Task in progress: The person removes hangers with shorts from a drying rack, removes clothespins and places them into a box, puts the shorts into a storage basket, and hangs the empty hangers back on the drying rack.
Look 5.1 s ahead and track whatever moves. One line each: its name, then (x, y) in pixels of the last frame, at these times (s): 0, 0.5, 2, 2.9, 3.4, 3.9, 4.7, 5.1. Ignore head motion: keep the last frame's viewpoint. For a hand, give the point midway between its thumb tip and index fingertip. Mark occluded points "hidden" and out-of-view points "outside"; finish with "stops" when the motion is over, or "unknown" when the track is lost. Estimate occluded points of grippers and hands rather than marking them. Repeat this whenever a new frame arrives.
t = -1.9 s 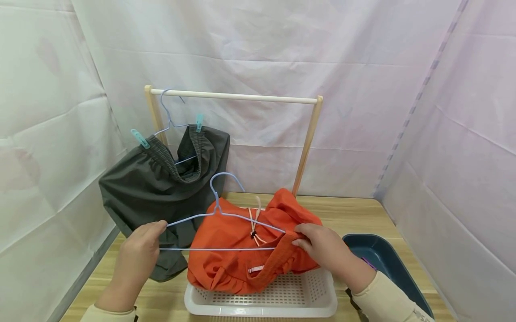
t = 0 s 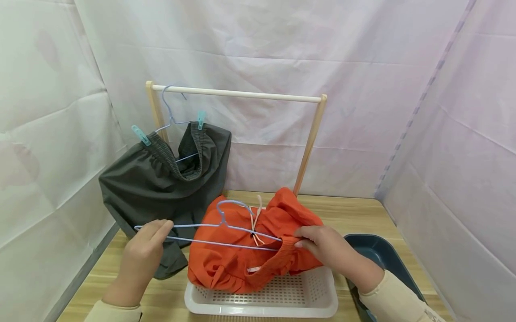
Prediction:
light blue wire hanger: (221, 232) (208, 237) (198, 210) (202, 205) (205, 205) (208, 203) (212, 202) (214, 200)
left hand: (158, 228) (145, 232) (130, 225) (141, 224) (147, 224) (152, 223) (157, 222) (159, 220)
right hand: (295, 247) (309, 244) (264, 249) (252, 257) (251, 266) (251, 266) (263, 253) (279, 245)

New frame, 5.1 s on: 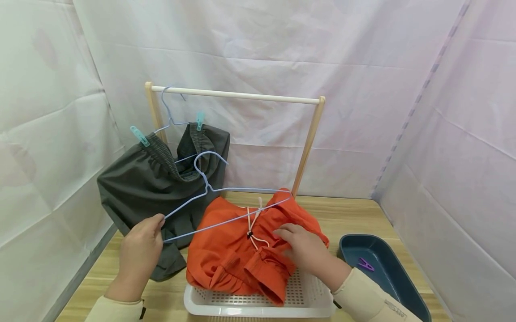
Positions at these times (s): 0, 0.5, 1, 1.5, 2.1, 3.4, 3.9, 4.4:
light blue wire hanger: (214, 200) (215, 195) (215, 188) (220, 180) (227, 170) (262, 144) (273, 136) hidden
left hand: (159, 221) (159, 218) (160, 211) (168, 204) (176, 193) (216, 161) (232, 148) unknown
right hand: (278, 245) (303, 241) (324, 249) (329, 271) (324, 285) stops

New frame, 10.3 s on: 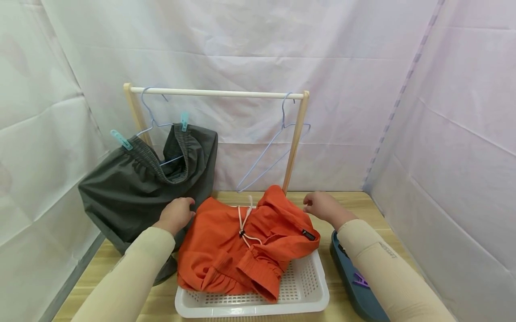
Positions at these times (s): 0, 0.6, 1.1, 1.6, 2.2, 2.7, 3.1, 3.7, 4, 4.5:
left hand: (192, 211) (196, 215) (199, 217) (201, 217) (201, 217) (199, 215) (204, 211) (217, 214) (229, 221) (233, 253)
right hand: (304, 209) (298, 209) (295, 211) (292, 213) (291, 211) (291, 210) (292, 209) (290, 212) (286, 218) (281, 254)

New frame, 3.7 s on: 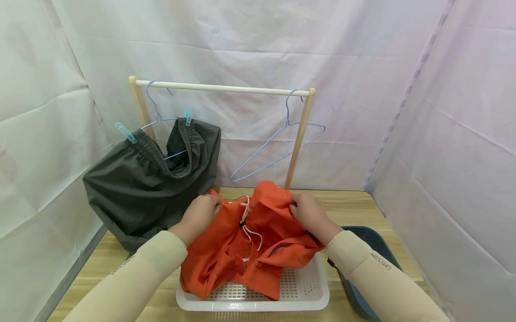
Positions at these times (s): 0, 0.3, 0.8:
left hand: (220, 210) (232, 217) (236, 249)
right hand: (293, 209) (288, 215) (283, 251)

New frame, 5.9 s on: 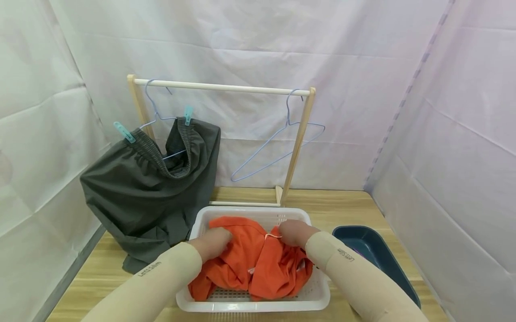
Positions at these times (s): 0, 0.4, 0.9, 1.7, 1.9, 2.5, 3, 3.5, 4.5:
left hand: (226, 249) (221, 237) (211, 234) (183, 228) (178, 226) (166, 224) (145, 208) (121, 184) (104, 157)

